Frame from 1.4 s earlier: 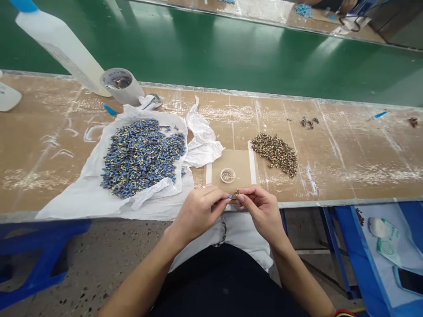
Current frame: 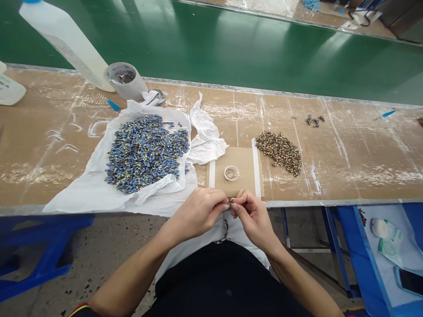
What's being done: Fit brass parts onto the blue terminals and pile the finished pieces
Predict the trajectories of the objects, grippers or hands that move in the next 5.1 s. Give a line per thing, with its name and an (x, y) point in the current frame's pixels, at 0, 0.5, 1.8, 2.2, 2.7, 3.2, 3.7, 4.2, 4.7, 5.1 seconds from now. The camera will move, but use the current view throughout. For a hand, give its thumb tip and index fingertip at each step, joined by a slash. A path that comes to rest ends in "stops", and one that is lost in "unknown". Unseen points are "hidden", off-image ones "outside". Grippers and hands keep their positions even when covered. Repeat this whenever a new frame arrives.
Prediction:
small blue terminal: (228, 203) (231, 199) (238, 210) (245, 216) (245, 219) (250, 241) (261, 252) (250, 224) (225, 199) (261, 187)
small brass part: (231, 201) (236, 197) (241, 208) (250, 214) (250, 216) (253, 237) (268, 249) (255, 221) (287, 161) (300, 136)
left hand: (226, 205)/(224, 212) (230, 204)/(233, 205) (237, 210)/(231, 226) (241, 222)/(240, 235) (246, 223)/(242, 237) (244, 244)/(242, 263) (264, 260)/(263, 276) (254, 230)/(248, 250) (224, 203)/(223, 222) (259, 191)/(258, 196)
right hand: (234, 204)/(236, 209) (240, 200)/(239, 202) (242, 206)/(242, 222) (264, 218)/(245, 231) (255, 218)/(250, 233) (255, 240)/(254, 255) (277, 245)/(270, 266) (258, 220)/(253, 241) (232, 197)/(230, 215) (274, 182)/(272, 195)

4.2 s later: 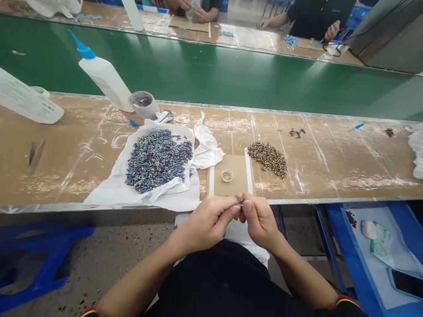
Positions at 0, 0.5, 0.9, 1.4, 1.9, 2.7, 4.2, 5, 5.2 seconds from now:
small blue terminal: (239, 206) (221, 191) (248, 182) (293, 131) hidden hidden hidden hidden hidden
small brass part: (242, 204) (268, 164) (281, 145) (291, 130) hidden hidden hidden hidden hidden
small blue terminal: hidden hidden hidden hidden (180, 166) (213, 175) (220, 183) stops
left hand: (240, 209)/(237, 225) (221, 193)/(220, 207) (247, 185)/(247, 190) (183, 169)/(181, 167) (178, 169)/(178, 169) (213, 175)/(214, 176) (219, 183)/(225, 185) stops
right hand: (244, 203)/(242, 221) (226, 189)/(225, 204) (255, 177)/(255, 188) (295, 130)/(295, 137) (304, 158)/(302, 162) (241, 181)/(240, 177) (241, 179)/(239, 179) (235, 182)/(233, 181) (234, 182)/(232, 180)

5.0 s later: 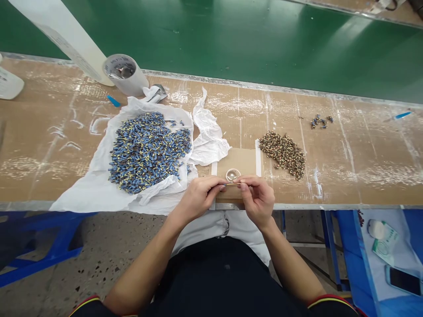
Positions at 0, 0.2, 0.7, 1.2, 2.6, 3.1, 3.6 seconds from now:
thin wooden applicator stick: (234, 184) (234, 184) (234, 183) (239, 176) hidden hidden hidden
small blue terminal: (225, 185) (225, 185) (226, 185) (224, 185) (237, 195) (240, 194) (242, 198)
small brass part: hidden hidden hidden hidden (253, 190) (247, 192) (246, 196)
left hand: (222, 186)/(228, 187) (222, 186)/(229, 186) (222, 186)/(229, 185) (220, 186)/(227, 184) (235, 197)/(242, 196) (237, 195)/(243, 195) (237, 198)/(239, 202)
right hand: (243, 187)/(241, 186) (242, 187)/(239, 186) (242, 187)/(239, 186) (246, 180)/(245, 169) (255, 193)/(252, 189) (249, 197)/(249, 195) (248, 202)/(249, 203)

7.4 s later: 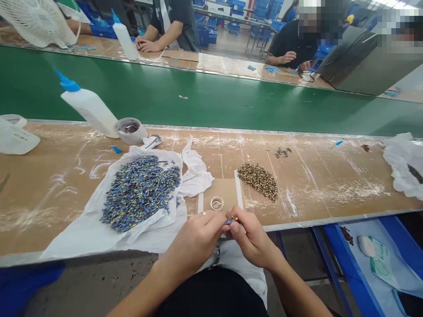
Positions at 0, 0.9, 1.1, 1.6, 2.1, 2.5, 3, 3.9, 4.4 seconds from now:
small blue terminal: hidden hidden hidden (179, 197) (193, 201) (204, 210) (204, 218) (212, 217) (212, 215)
left hand: (221, 223)/(221, 236) (171, 201)/(171, 199) (172, 203)/(174, 202) (173, 201)/(177, 204) (192, 206)/(192, 207) (202, 216)/(207, 207) (204, 219)/(204, 221) (213, 219)/(210, 221) (213, 217)/(212, 219)
right hand: (231, 224)/(229, 231) (289, 160)/(288, 164) (292, 167)/(293, 170) (291, 172)/(293, 174) (261, 189)/(260, 186) (225, 207)/(224, 205) (217, 205)/(212, 205) (232, 204)/(231, 204) (229, 209)/(228, 208)

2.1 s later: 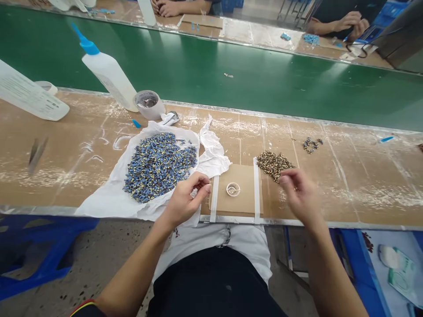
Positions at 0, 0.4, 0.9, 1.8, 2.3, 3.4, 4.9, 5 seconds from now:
thin wooden applicator stick: hidden (238, 191) (239, 192) (240, 194) (236, 197) (226, 199) hidden hidden
small blue terminal: (210, 183) (219, 194) (219, 201) (227, 201) (227, 199) (223, 201) (223, 197) (223, 197)
left hand: (208, 188)/(208, 189) (217, 199)/(222, 190) (219, 202)/(218, 204) (228, 203)/(224, 205) (227, 201)/(226, 203) (221, 202)/(223, 204) (222, 199)/(221, 200) (222, 199)/(221, 200)
right hand: (283, 180)/(282, 177) (241, 193)/(240, 191) (233, 190)/(228, 190) (250, 192)/(248, 191) (245, 196)/(245, 195) (232, 201)/(229, 203) (280, 184)/(275, 182) (279, 185)/(275, 184)

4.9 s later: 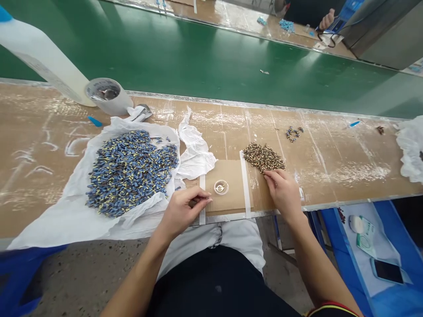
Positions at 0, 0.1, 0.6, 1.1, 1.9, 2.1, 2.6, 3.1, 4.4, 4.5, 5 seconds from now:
small blue terminal: (211, 197) (211, 198) (214, 203) (219, 202) (229, 200) (229, 202) (229, 208) (229, 212) (232, 214) (231, 213) (233, 210)
small brass part: hidden hidden hidden (263, 173) (235, 198) (234, 200) (233, 206) (233, 209) (235, 211) stops
left hand: (210, 200)/(209, 201) (210, 200)/(209, 201) (215, 206)/(214, 207) (219, 203)/(221, 201) (226, 203)/(227, 208) (226, 205)/(228, 207) (225, 209)/(224, 217) (222, 212)/(222, 222) (225, 215)/(227, 224) (230, 217)/(231, 219) (233, 215)/(233, 225)
right hand: (268, 177)/(262, 174) (267, 177)/(262, 176) (263, 175)/(262, 177) (266, 175)/(262, 174) (239, 204)/(239, 200) (236, 205)/(236, 202) (235, 211)/(237, 215) (234, 215)/(238, 219) (237, 217)/(240, 220) (238, 217)/(239, 219) (245, 210)/(239, 210)

